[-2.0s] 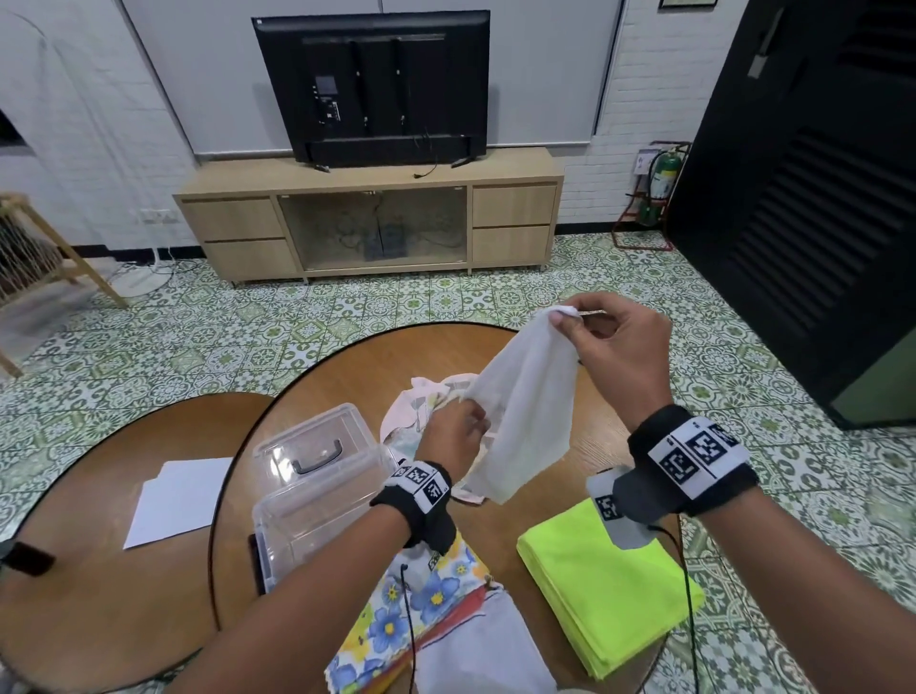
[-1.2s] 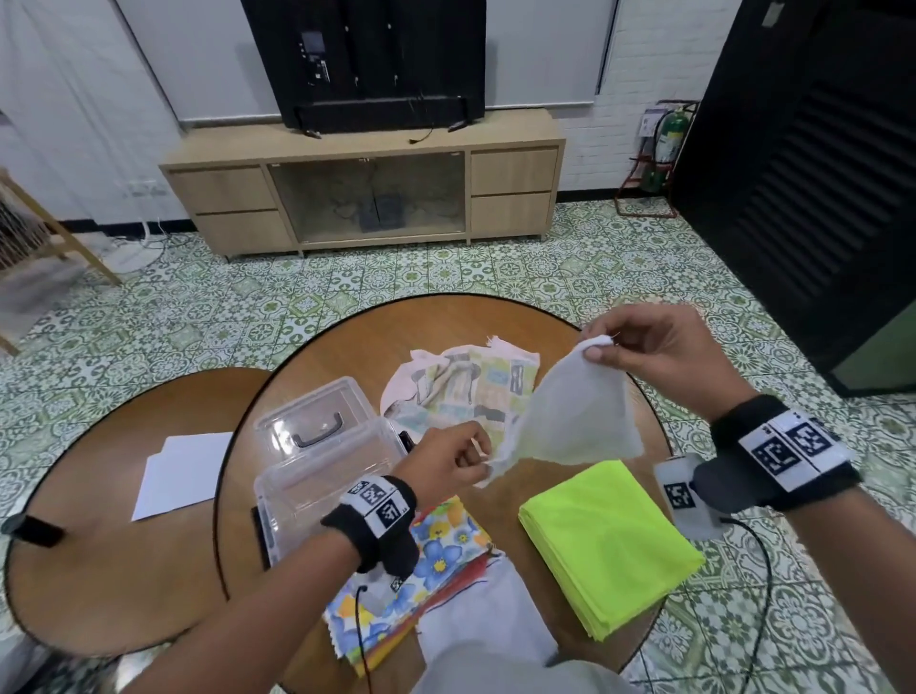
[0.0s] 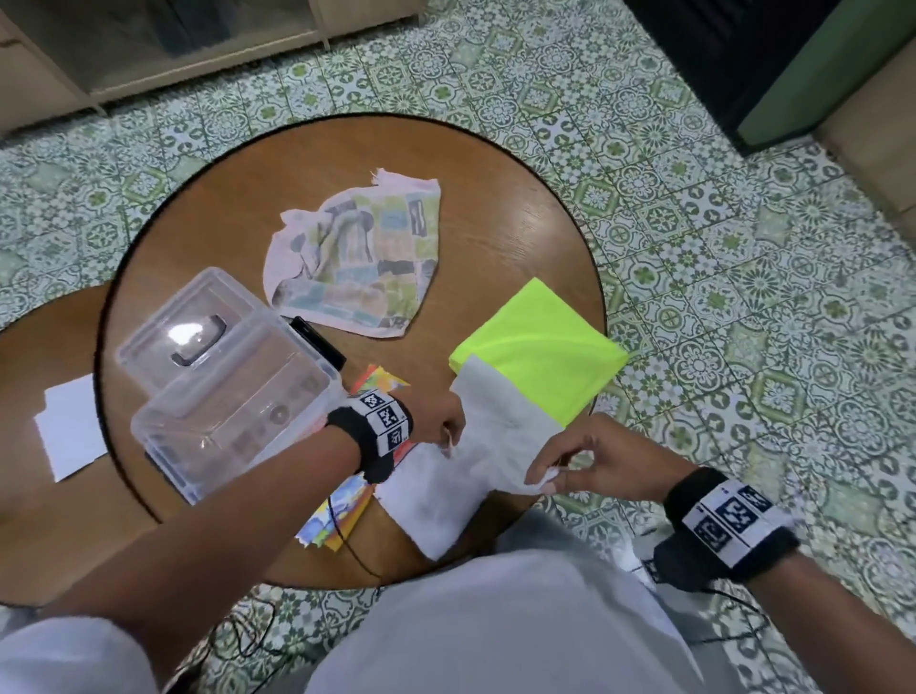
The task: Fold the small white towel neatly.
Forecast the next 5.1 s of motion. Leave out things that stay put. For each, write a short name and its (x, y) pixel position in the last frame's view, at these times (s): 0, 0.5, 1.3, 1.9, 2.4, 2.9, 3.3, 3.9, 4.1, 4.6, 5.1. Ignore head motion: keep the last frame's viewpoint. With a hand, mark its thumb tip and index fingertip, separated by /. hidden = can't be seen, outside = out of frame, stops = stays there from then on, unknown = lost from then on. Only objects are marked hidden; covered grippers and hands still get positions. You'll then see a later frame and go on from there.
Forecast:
small white towel: (501, 426) (521, 450) (517, 445) (518, 457) (508, 373) (346, 225) (345, 283) (352, 237) (365, 279) (390, 209) (392, 245)
left hand: (441, 444)/(448, 441) (491, 431)/(496, 438) (440, 426)/(453, 430) (482, 433)/(472, 438) (378, 354)/(394, 347) (135, 239)/(124, 228) (93, 262)/(94, 262) (73, 207)/(72, 200) (112, 209)/(112, 201) (187, 186)/(187, 193) (281, 180)/(280, 190)
right hand: (541, 488)/(531, 478) (557, 484)/(551, 476) (584, 469)/(579, 458) (561, 500)/(556, 490) (613, 327)/(622, 324) (502, 113)/(513, 94) (488, 93)/(496, 76) (538, 60)/(552, 52) (526, 96)/(528, 70) (550, 81)/(552, 78) (458, 140)/(464, 138)

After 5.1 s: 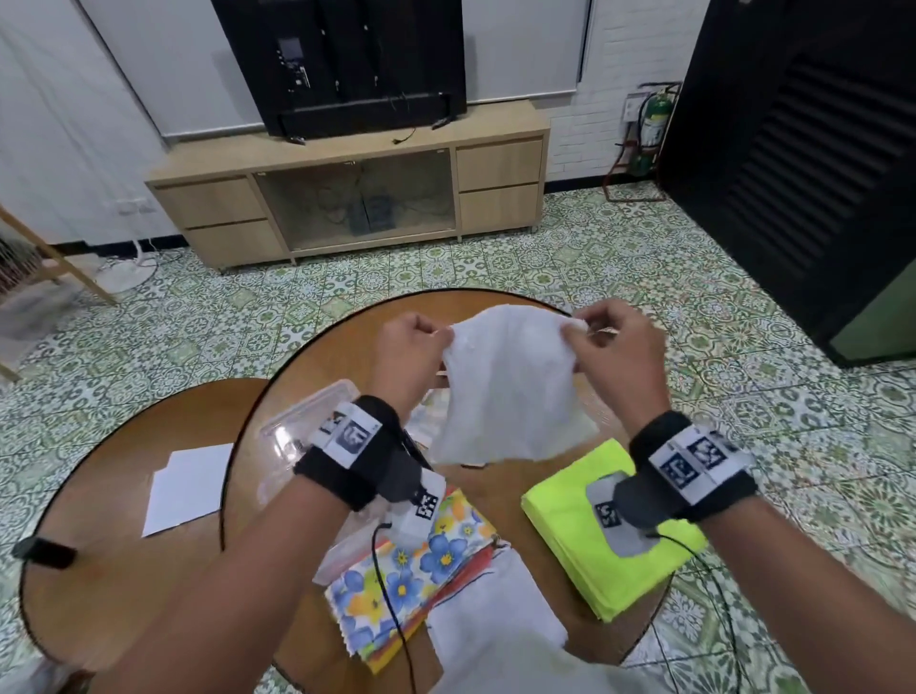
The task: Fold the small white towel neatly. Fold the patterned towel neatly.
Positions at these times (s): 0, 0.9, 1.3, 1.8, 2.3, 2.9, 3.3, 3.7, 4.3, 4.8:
small white towel: (510, 384) (489, 467) (503, 420) (528, 432) (553, 442) (410, 559) (396, 580) (392, 564) (378, 553) (413, 585)
left hand: (448, 332)/(445, 338) (499, 412)/(457, 385) (480, 439)/(459, 435) (513, 482)/(499, 473) (472, 463)/(481, 455) (337, 554)/(339, 545) (360, 586)/(364, 587) (346, 579)/(331, 582) (453, 548)/(455, 527) (473, 446)/(461, 456)
right hand: (568, 325)/(573, 325) (490, 395)/(498, 391) (520, 356)/(541, 363) (545, 367)/(559, 371) (602, 364)/(633, 380) (489, 491)/(487, 489) (451, 517)/(456, 522) (456, 512)/(461, 503) (457, 544)/(446, 526) (613, 533)/(598, 517)

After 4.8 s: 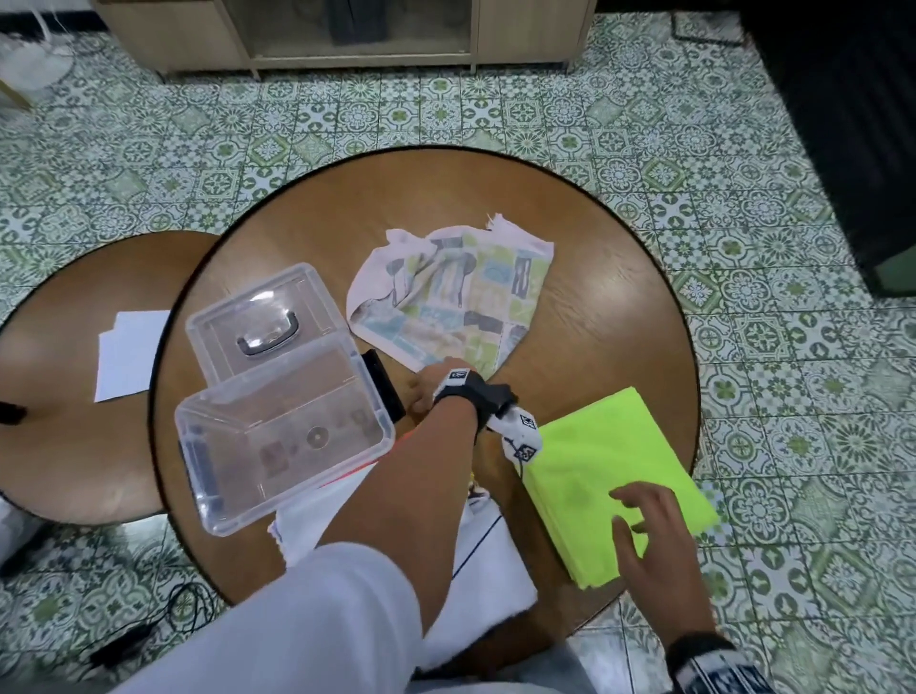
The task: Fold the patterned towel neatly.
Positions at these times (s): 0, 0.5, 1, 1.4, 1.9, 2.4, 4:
pink patterned towel: (455, 296) (536, 315) (496, 538) (449, 485) (446, 408) (426, 337) (357, 495)
left hand: (460, 375)/(444, 381) (564, 316)/(560, 316) (509, 513)/(508, 462) (314, 425)/(283, 434) (35, 346)/(77, 358) outside unknown
right hand: (618, 519)/(606, 503) (677, 409)/(669, 390) (578, 471)/(582, 479) (679, 409)/(655, 388) (744, 385)/(728, 403) (770, 306)/(795, 311) (859, 280)/(873, 263)

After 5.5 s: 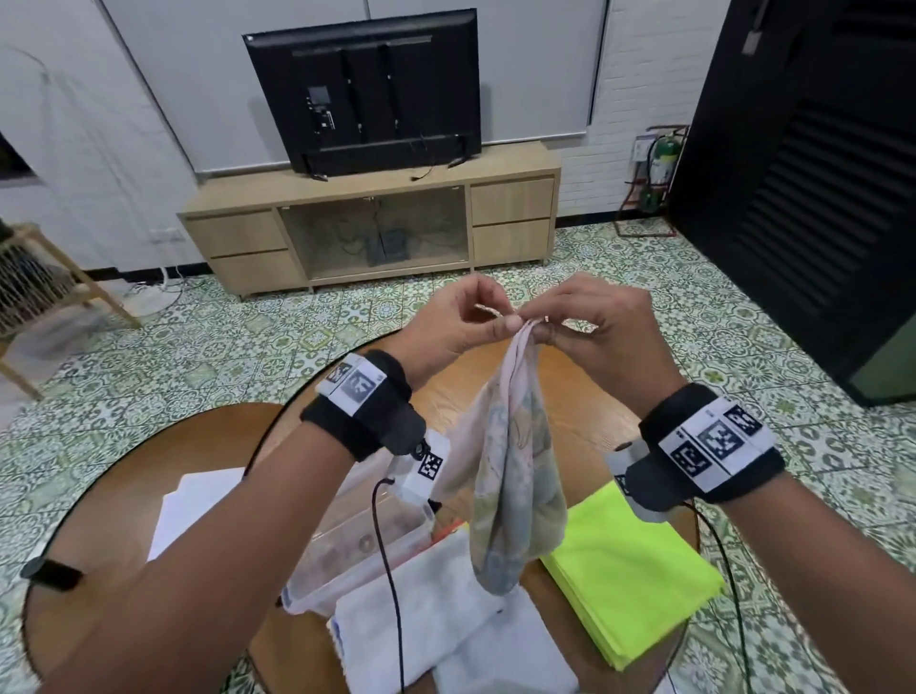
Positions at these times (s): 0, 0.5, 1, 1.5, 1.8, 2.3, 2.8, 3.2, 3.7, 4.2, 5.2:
pink patterned towel: (512, 465) (526, 450) (552, 489) (587, 468) (577, 477) (568, 416) (532, 443) (521, 462) (469, 457) (457, 441) (525, 447)
left hand: (529, 324)/(505, 310) (475, 394)/(491, 375) (477, 484)/(503, 484) (575, 470)/(582, 451) (526, 475)/(526, 464) (459, 388)/(460, 400) (557, 395)/(548, 348) (553, 375)/(553, 376) (498, 363)/(498, 361) (480, 338)/(483, 335) (375, 390)/(373, 400)
right hand: (529, 329)/(522, 312) (511, 361)/(508, 353) (565, 339)/(563, 329) (556, 383)/(556, 373) (609, 367)/(610, 361) (677, 351)/(679, 337) (520, 368)/(526, 338) (573, 404)/(576, 402) (518, 469)/(531, 459) (490, 499)/(489, 474) (684, 392)/(676, 370)

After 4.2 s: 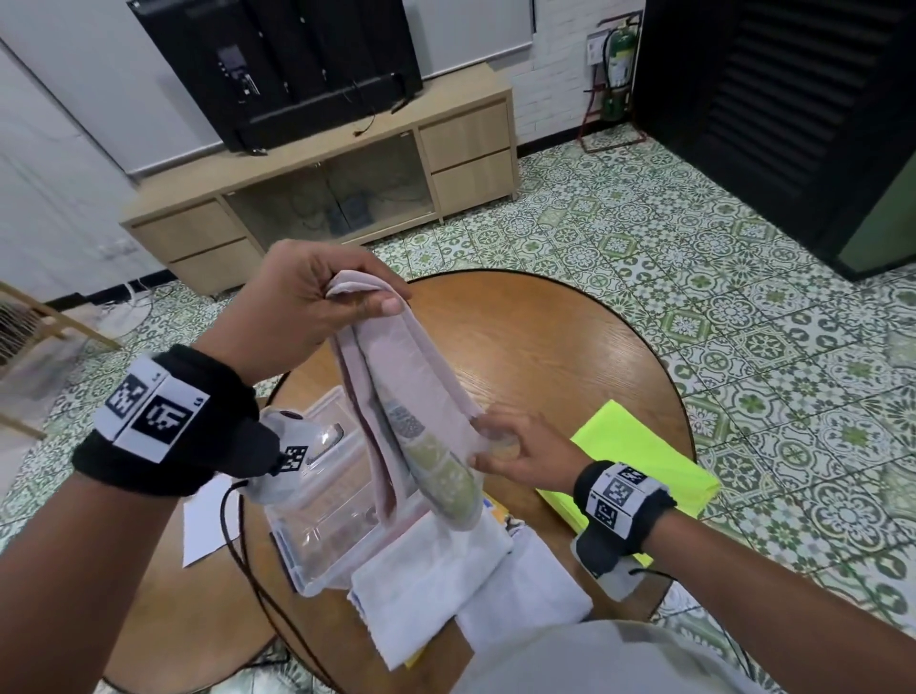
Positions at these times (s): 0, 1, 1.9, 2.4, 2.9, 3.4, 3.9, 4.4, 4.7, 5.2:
pink patterned towel: (415, 408) (458, 407) (467, 451) (443, 459) (423, 438) (442, 447) (480, 452) (491, 523) (480, 488) (452, 460)
left hand: (400, 298)/(407, 293) (313, 374)/(313, 385) (479, 367)/(464, 381) (431, 417)/(430, 410) (423, 387)/(426, 401) (363, 456)/(387, 439) (531, 468)/(513, 440) (460, 455)/(485, 434) (435, 432)/(455, 422) (424, 444)/(406, 430)
right hand: (468, 456)/(465, 430) (635, 311)/(626, 289) (478, 374)/(479, 394) (497, 404)/(478, 362) (527, 457)/(521, 437) (565, 353)/(551, 374) (453, 342)/(459, 360) (558, 399)/(519, 440) (519, 404)/(500, 426) (533, 384)/(528, 367)

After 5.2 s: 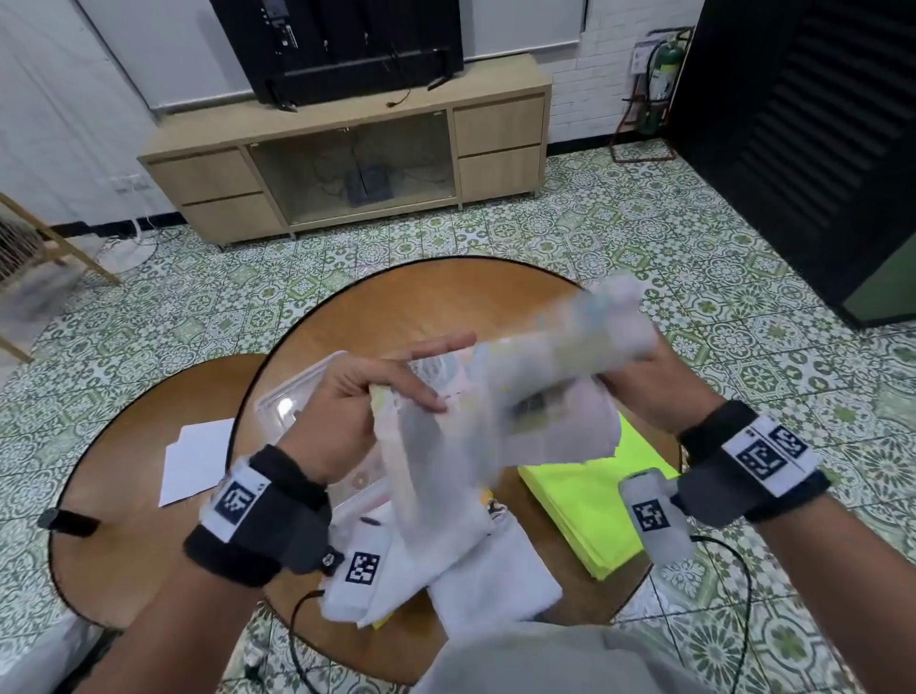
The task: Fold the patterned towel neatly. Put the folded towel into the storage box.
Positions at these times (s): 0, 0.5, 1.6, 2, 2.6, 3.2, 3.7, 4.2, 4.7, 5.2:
small white towel: (422, 565) (422, 565) (422, 565) (422, 565) (422, 565) (355, 523) (343, 525) (341, 515) (301, 493) (131, 402)
pink patterned towel: (501, 401) (504, 473) (328, 452) (335, 422) (324, 445) (324, 445) (324, 445) (324, 445) (324, 445) hidden
stack of floral and colored cloths: (478, 492) (478, 492) (478, 492) (478, 492) (478, 492) (478, 492) (361, 471) (355, 468) (310, 438) (227, 396)
left hand: (443, 403)/(433, 384) (445, 463)/(457, 448) (347, 502)/(348, 495) (352, 502)/(375, 467) (358, 449)/(365, 452) (372, 581)/(361, 597) (380, 562)/(358, 571) (377, 554)/(362, 575) (359, 553)/(358, 532) (285, 444)/(261, 437)
right hand: (553, 364)/(554, 346) (542, 378)/(505, 419) (381, 453)/(365, 427) (376, 459)/(380, 450) (471, 439)/(467, 445) (454, 517)/(471, 498) (441, 520)/(465, 473) (440, 512)/(463, 471) (442, 507)/(440, 485) (360, 424)/(368, 379)

